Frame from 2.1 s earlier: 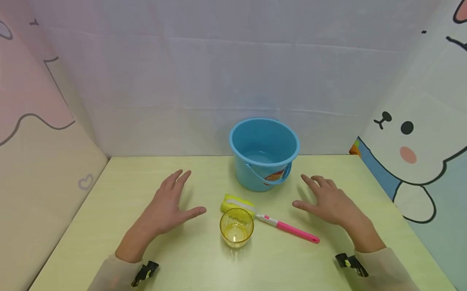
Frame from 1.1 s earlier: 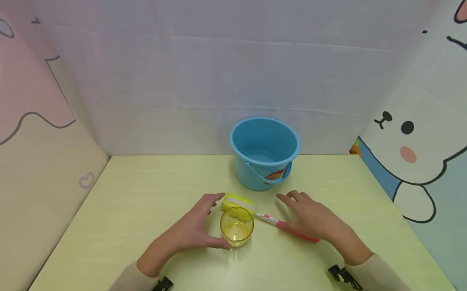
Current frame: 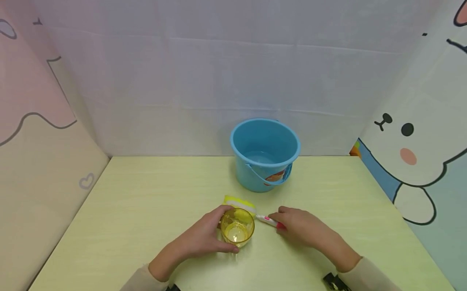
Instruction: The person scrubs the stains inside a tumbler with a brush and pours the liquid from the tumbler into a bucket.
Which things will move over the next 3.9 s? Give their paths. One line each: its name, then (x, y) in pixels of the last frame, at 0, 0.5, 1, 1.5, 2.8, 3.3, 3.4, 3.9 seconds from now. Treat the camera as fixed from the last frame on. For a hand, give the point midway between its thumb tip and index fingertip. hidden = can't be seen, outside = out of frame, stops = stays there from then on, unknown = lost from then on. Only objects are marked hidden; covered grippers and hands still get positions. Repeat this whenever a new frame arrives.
yellow sponge brush with pink handle: (269, 220) (273, 214) (286, 204) (299, 195) (282, 193) (270, 195) (268, 198) (260, 202)
right hand: (273, 226) (283, 220) (296, 208) (310, 198) (293, 189) (279, 190) (276, 192) (267, 196)

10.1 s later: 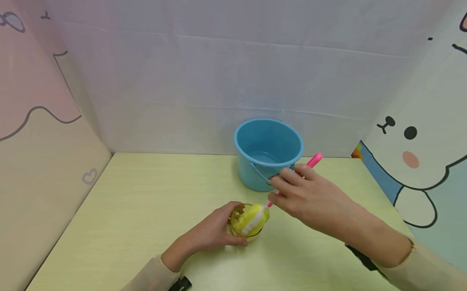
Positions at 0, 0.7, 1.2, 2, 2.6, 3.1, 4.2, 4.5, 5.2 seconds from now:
yellow sponge brush with pink handle: (273, 201) (272, 199) (275, 195) (280, 197) (280, 200) (275, 199) (278, 191) (281, 190) (287, 193)
right hand: (280, 201) (280, 198) (281, 195) (287, 196) (289, 200) (285, 200) (284, 189) (287, 190) (295, 192)

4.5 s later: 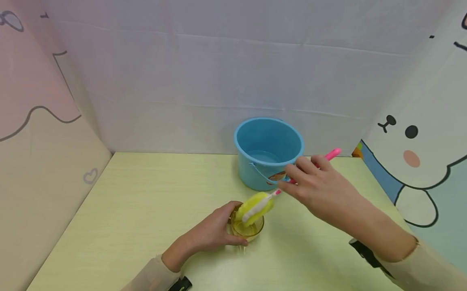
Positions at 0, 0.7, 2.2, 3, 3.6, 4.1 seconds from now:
yellow sponge brush with pink handle: (281, 190) (287, 193) (277, 199) (279, 191) (287, 190) (294, 191)
right hand: (287, 189) (295, 192) (285, 197) (283, 188) (294, 189) (303, 192)

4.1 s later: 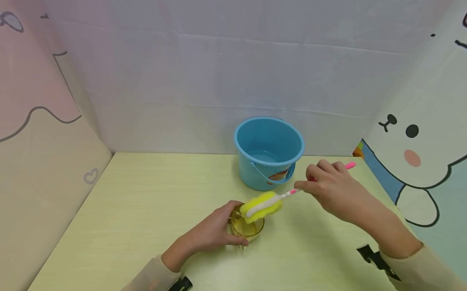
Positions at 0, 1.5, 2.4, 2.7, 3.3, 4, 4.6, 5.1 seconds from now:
yellow sponge brush with pink handle: (294, 191) (303, 197) (316, 195) (321, 195) (325, 199) (323, 207) stops
right hand: (303, 192) (309, 199) (321, 198) (326, 199) (330, 202) (329, 209) (328, 211) (326, 214)

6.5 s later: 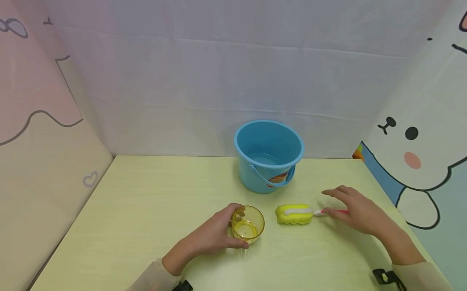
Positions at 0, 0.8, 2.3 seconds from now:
right hand: (322, 203) (318, 174) (299, 132)

